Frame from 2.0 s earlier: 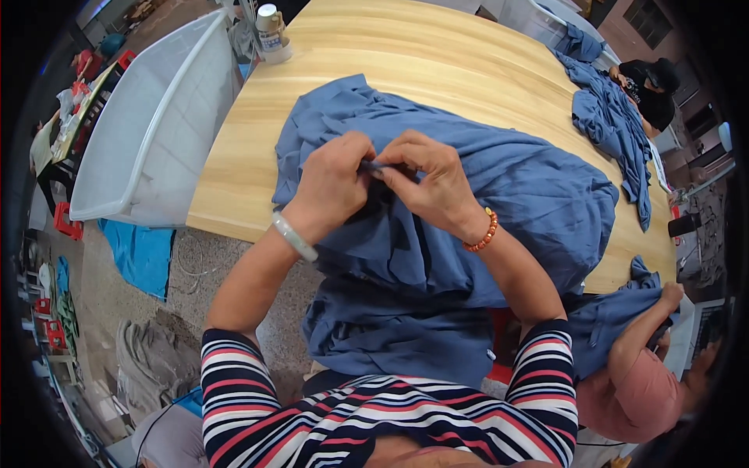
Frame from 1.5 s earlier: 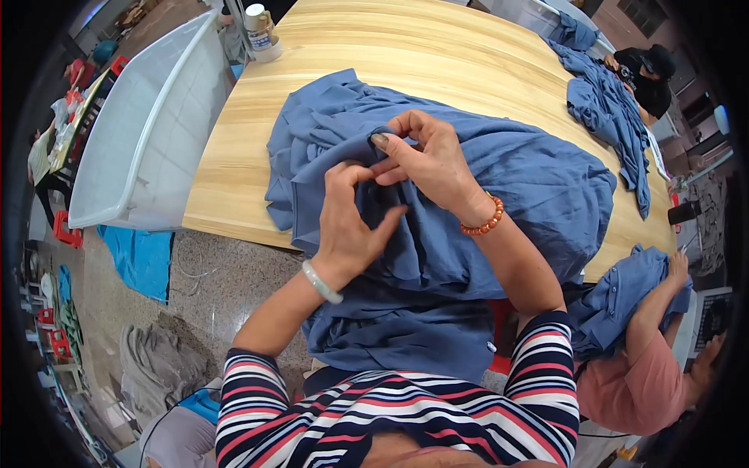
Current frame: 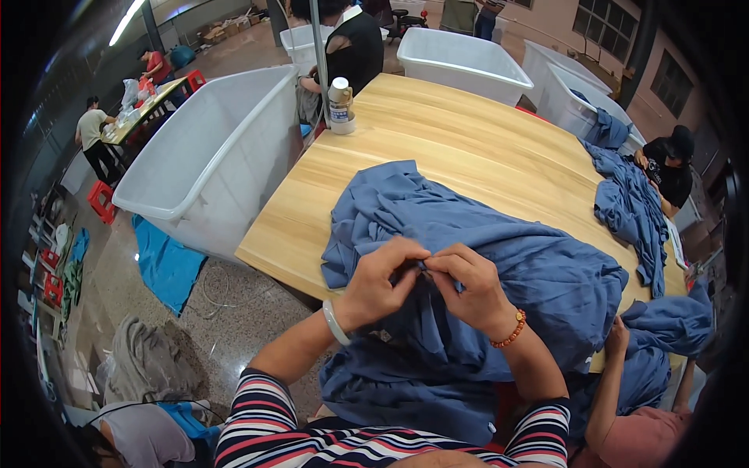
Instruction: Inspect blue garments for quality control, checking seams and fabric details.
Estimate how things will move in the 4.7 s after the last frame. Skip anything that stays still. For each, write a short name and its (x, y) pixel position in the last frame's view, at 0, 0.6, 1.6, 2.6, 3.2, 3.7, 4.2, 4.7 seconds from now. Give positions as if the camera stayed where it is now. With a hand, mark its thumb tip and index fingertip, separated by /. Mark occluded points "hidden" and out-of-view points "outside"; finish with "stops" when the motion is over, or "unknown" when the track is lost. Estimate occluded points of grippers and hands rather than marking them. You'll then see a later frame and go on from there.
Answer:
blue button-up shirt: (474, 298) (472, 297) (472, 323) (432, 409) (413, 396) stops
left hand: (412, 269)/(425, 251) (410, 275)/(412, 264) (422, 272)/(424, 266) (292, 360)/(291, 346) (376, 304)/(381, 290) (370, 217)/(381, 202) (411, 236)/(418, 233) (473, 243)/(485, 232)
right hand: (435, 272)/(432, 264) (430, 277)/(431, 269) (442, 266)/(444, 261) (500, 454)/(501, 422) outside (520, 272)/(520, 266) (556, 267)/(559, 261) (499, 250)/(500, 248)

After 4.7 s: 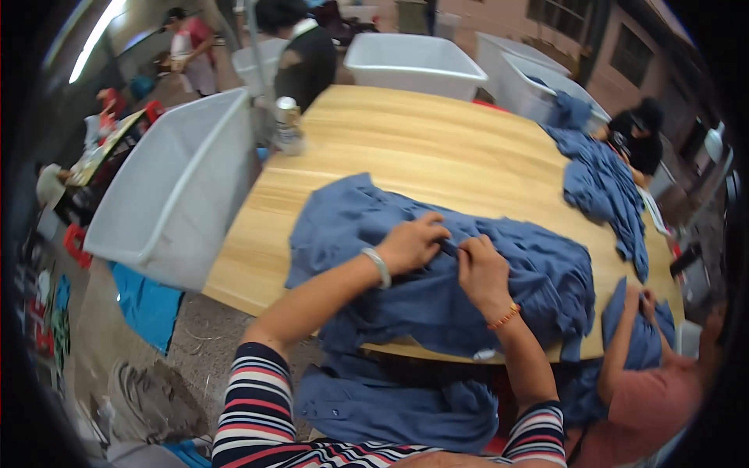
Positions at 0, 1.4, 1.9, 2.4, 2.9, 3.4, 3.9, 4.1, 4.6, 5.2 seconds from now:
blue button-up shirt: (439, 281) (432, 286) (454, 291) (456, 287) (440, 284) (431, 279) (437, 282) (475, 276) (495, 277) (494, 278)
left hand: (432, 246)/(443, 233) (418, 234)/(419, 232) (433, 280)/(433, 273) (427, 268)/(429, 265) (428, 278)/(425, 280) (425, 274)/(423, 271) (416, 276)/(427, 263) (410, 270)/(416, 262) stops
right hand: (460, 250)/(461, 247) (431, 257)/(433, 257) (445, 248)/(446, 249) (443, 262)/(437, 258) (444, 273)/(440, 271) (443, 277)/(445, 268) (434, 279)/(434, 266) (427, 276)/(428, 263) (428, 277)/(430, 270) (428, 266)/(433, 266)

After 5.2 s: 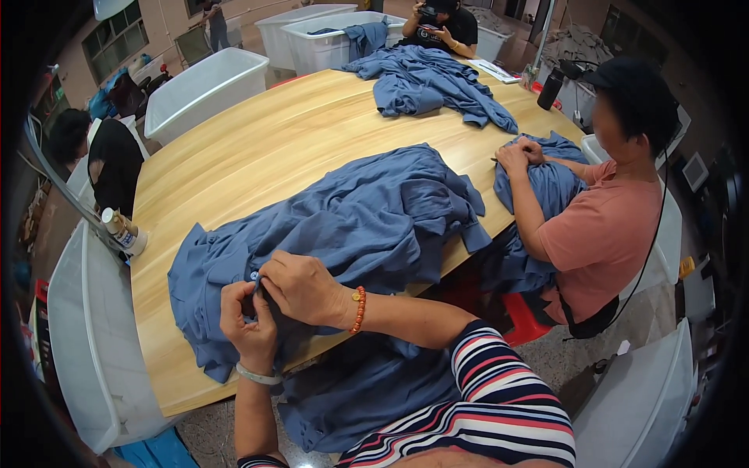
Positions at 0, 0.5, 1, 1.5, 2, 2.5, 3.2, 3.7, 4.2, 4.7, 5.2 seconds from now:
blue button-up shirt: (330, 252) (326, 256) (327, 258) (326, 259) (324, 263) (328, 260) (323, 264) (317, 269) (288, 292) (286, 291) (271, 300)
left hand: (255, 293)/(252, 286) (241, 300)/(239, 295) (239, 317)/(232, 308) (224, 323)/(222, 312) (231, 326)/(228, 317) (232, 322)/(226, 312) (229, 321)/(227, 314) (233, 322)/(233, 315) (276, 323)/(263, 304) (258, 323)/(261, 311) (263, 314)/(267, 310)
right hand: (266, 282)/(272, 278) (277, 281)/(272, 274) (254, 302)/(242, 288) (251, 318)/(236, 298) (246, 315)/(241, 304) (245, 310)/(241, 304) (245, 318)/(242, 312) (245, 321)/(241, 317) (239, 282)/(244, 282) (255, 280)/(258, 278) (273, 304)/(268, 303)

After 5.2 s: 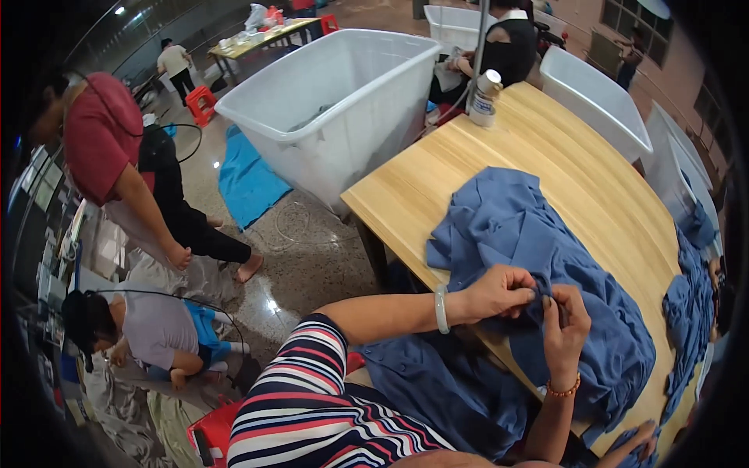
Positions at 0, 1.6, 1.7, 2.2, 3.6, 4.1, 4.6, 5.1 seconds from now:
left hand: (533, 294)/(535, 295) (542, 299)/(543, 292) (549, 299)/(553, 292) (527, 264)/(529, 264) (527, 296)/(532, 292) (536, 291)/(532, 292) (530, 285)/(524, 282) (532, 279)/(540, 267)
right hand: (548, 301)/(550, 298) (554, 305)/(552, 302) (565, 303)/(565, 299) (564, 289)/(568, 281) (575, 275)/(573, 276) (551, 279)/(550, 283) (548, 290)/(547, 284) (549, 296)/(544, 285)

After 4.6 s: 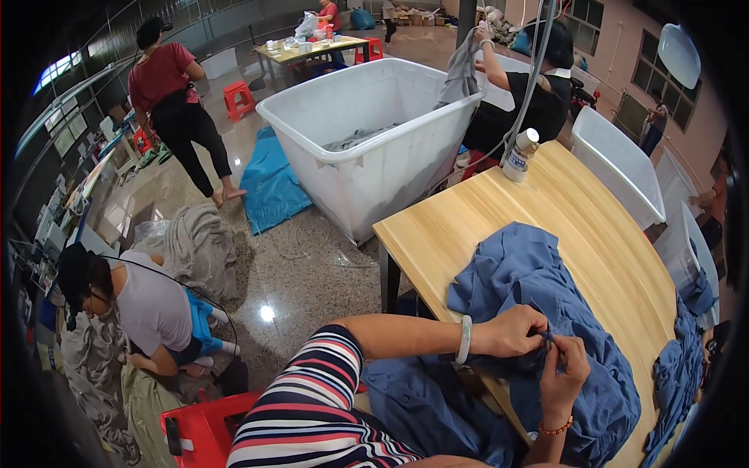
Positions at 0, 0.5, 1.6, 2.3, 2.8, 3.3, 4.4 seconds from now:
blue button-up shirt: (556, 345) (557, 345) (554, 343) (557, 350) (561, 357) (563, 360) (568, 367)
left hand: (539, 341)/(533, 337) (543, 336)/(553, 325) (546, 346)/(546, 341) (546, 345)/(551, 340) (543, 355)/(567, 341) (543, 359)/(556, 348) (541, 340)/(566, 337)
right hand: (555, 348)/(556, 342) (555, 353)/(554, 343) (551, 352)/(550, 352) (561, 349)/(560, 348) (559, 356)/(565, 352) (556, 359)/(560, 353) (561, 367)/(590, 338)

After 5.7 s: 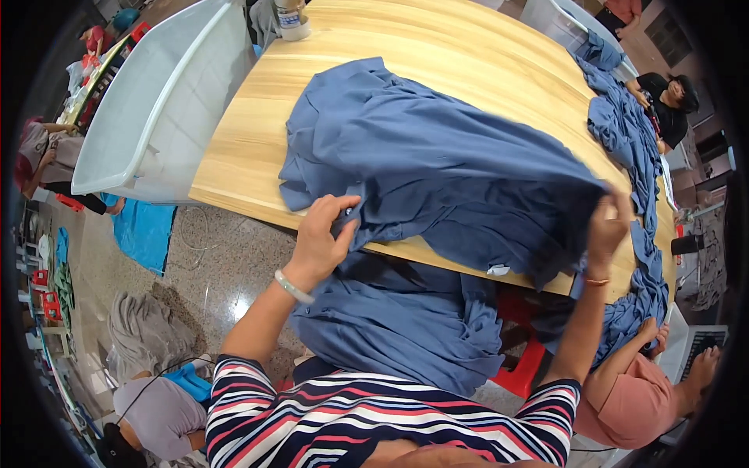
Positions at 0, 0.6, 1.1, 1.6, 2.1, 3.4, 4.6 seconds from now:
blue button-up shirt: (456, 175) (480, 167) (438, 122) (458, 180) (443, 170) (463, 186) (445, 176)
left hand: (354, 223)/(357, 200) (406, 182)/(409, 163) (212, 43)/outside (379, 154)/(381, 129) (433, 149)/(439, 118) (446, 190)/(443, 183) (442, 168)/(442, 167)
right hand: (603, 193)/(603, 184) (508, 192)/(506, 174) (573, 149)/(573, 138) (492, 152)/(499, 141) (454, 140)/(451, 138) (448, 142)/(453, 137) (462, 172)/(462, 162)

